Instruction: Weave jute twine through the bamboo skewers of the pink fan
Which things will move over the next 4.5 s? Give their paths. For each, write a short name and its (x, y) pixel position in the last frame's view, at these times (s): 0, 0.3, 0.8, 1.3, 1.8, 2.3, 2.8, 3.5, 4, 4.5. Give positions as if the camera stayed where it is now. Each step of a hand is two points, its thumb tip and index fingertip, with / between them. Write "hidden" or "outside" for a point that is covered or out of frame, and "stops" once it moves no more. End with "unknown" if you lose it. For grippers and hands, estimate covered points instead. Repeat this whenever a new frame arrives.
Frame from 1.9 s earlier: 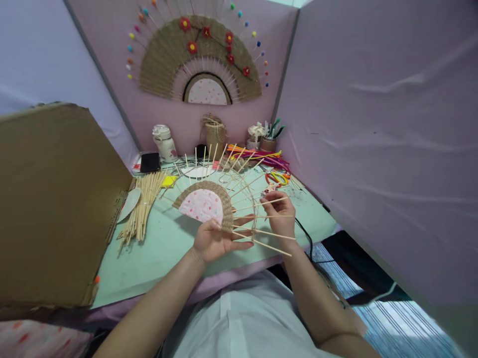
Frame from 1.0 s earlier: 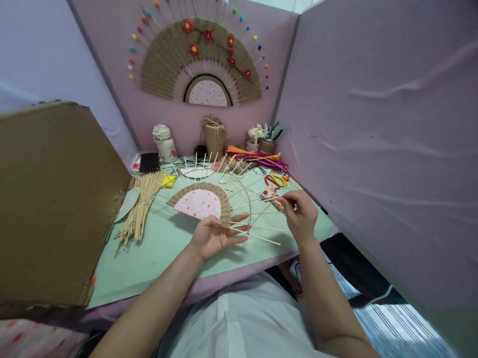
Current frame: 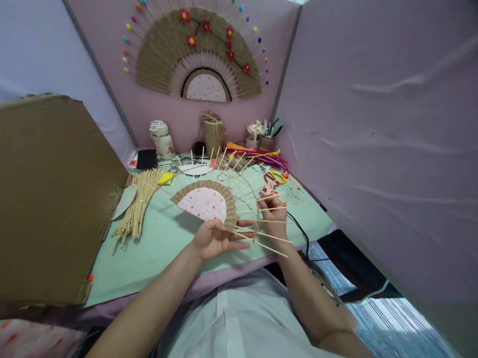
pink fan with bamboo skewers: (220, 202) (221, 202) (211, 206) (211, 204) (214, 207) (213, 207) (216, 209) (200, 211) (198, 216) (201, 218)
jute twine: (258, 203) (263, 200) (260, 204) (267, 201) (252, 205) (250, 201) (235, 181) (210, 199) (208, 208) (219, 214)
left hand: (225, 230)/(248, 220) (223, 231)/(244, 229) (210, 236)/(229, 234) (208, 237)/(226, 236) (207, 245)/(227, 241) (210, 228)/(222, 238) (219, 227)/(229, 231) (222, 232)/(217, 212) (227, 236)/(226, 221) (227, 243)/(231, 230)
right hand: (259, 199)/(260, 204) (264, 200)/(269, 204) (262, 203)/(268, 208) (272, 199)/(271, 199) (252, 201)/(253, 204) (250, 198)/(252, 201) (247, 183)/(248, 186) (224, 194)/(224, 199) (221, 203)/(223, 207) (226, 209)/(228, 212)

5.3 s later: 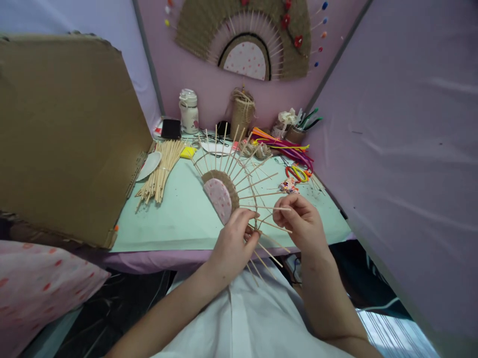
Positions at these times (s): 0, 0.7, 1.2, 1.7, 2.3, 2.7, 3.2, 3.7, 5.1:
pink fan with bamboo skewers: (234, 197) (232, 197) (233, 197) (235, 197) (236, 197) (237, 198) (240, 203) (239, 205) (236, 204)
jute twine: (272, 213) (276, 220) (258, 210) (260, 211) (260, 215) (261, 217) (275, 212) (292, 203) (255, 191)
left hand: (253, 231)/(261, 218) (250, 232)/(258, 219) (251, 231)/(260, 222) (253, 235)/(262, 225) (253, 233)/(263, 222) (254, 238)/(263, 223) (262, 225)/(264, 232) (263, 226)/(262, 234) (253, 232)/(259, 223)
right hand: (282, 206)/(283, 211) (284, 217)/(284, 221) (265, 199)/(263, 204) (269, 201)/(270, 207) (274, 210)/(277, 215) (277, 210)/(277, 214) (280, 203)/(283, 206) (300, 208)/(307, 204) (258, 182)/(262, 180)

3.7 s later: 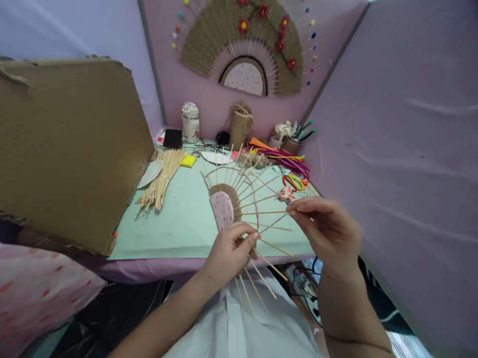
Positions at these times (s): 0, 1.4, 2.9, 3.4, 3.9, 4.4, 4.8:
pink fan with bamboo skewers: (238, 213) (234, 212) (220, 213) (220, 214) stops
jute twine: (286, 212) (252, 200) (241, 164) (230, 180) (225, 179) (229, 167) (237, 150)
left hand: (259, 233)/(260, 242) (250, 239)/(256, 230) (236, 206)/(229, 209) (235, 210)/(233, 214) (224, 191)/(219, 188) (225, 196)/(238, 187) (226, 195)/(238, 187)
right hand: (294, 216)/(300, 212) (255, 191)/(259, 189) (243, 160)/(246, 149) (228, 175)/(231, 174) (222, 176)/(225, 175) (225, 166)/(230, 160) (239, 146)/(240, 138)

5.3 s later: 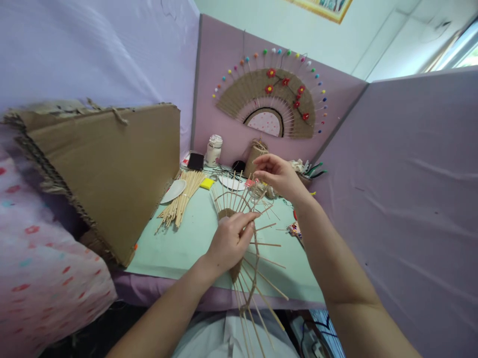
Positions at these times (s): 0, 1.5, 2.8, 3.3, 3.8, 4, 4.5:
jute twine: (254, 177) (247, 202) (246, 189) (245, 189) (246, 187) (246, 186) (255, 174)
left hand: (253, 224)/(262, 216) (241, 207)/(244, 200) (248, 202)/(249, 200) (244, 205)/(250, 195) (242, 201)/(255, 196) (242, 199)/(250, 202) (241, 201)/(250, 200)
right hand: (254, 175)/(255, 165) (240, 203)/(242, 202) (244, 188)/(247, 188) (243, 188)/(246, 187) (244, 185)/(246, 184) (247, 185)/(247, 185) (257, 172)/(255, 166)

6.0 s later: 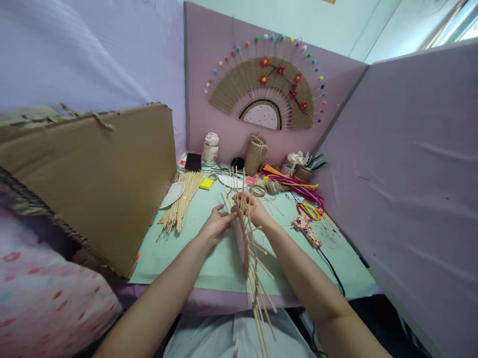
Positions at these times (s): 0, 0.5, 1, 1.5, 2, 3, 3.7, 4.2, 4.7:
pink fan with bamboo skewers: (246, 241) (256, 220) (267, 244) (266, 246) (268, 248) (267, 248) (269, 250) (273, 251) (273, 251)
jute twine: (238, 200) (263, 183) (281, 188) (277, 190) (288, 183) (310, 178) (290, 187) (280, 179) (288, 173)
left hand: (239, 210)/(225, 204) (246, 192)/(241, 197) (259, 216)/(256, 213) (272, 212)/(274, 189) (281, 208)/(282, 192) (273, 210)/(286, 206) (280, 211)/(287, 209) (281, 209)/(290, 187) (283, 206)/(292, 198)
right hand: (235, 201)/(235, 199) (262, 185)/(261, 185) (281, 191)/(282, 190) (277, 192)/(277, 191) (288, 184)/(290, 181) (318, 187)/(309, 174) (296, 193)/(289, 187) (277, 181)/(278, 183) (285, 174)/(284, 175)

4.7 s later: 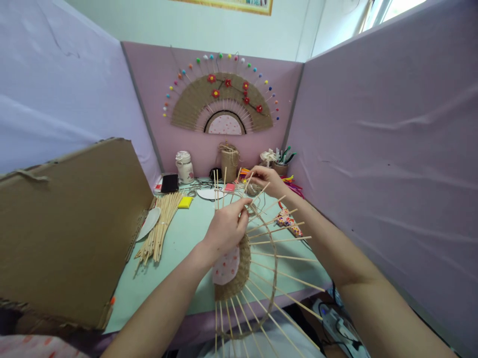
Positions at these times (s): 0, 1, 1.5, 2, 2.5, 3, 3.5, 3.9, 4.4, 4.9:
jute twine: (249, 177) (230, 189) (225, 189) (225, 182) (224, 182) (223, 181) (225, 175) (215, 176) (211, 175) (204, 170)
left hand: (245, 211)/(254, 201) (246, 216)/(255, 199) (221, 189)/(214, 186) (225, 187)/(221, 193) (221, 190)/(223, 193) (220, 194)/(224, 193) (219, 199)/(224, 193) (218, 200)/(225, 192) (216, 199)/(221, 189) (215, 201)/(221, 190)
right hand: (246, 179)/(246, 180) (225, 183)/(226, 186) (221, 185)/(225, 186) (219, 184)/(224, 185) (218, 184)/(223, 185) (220, 183)/(224, 183) (224, 175)/(227, 174) (212, 177)/(217, 176) (207, 174)/(217, 173) (202, 170)/(206, 170)

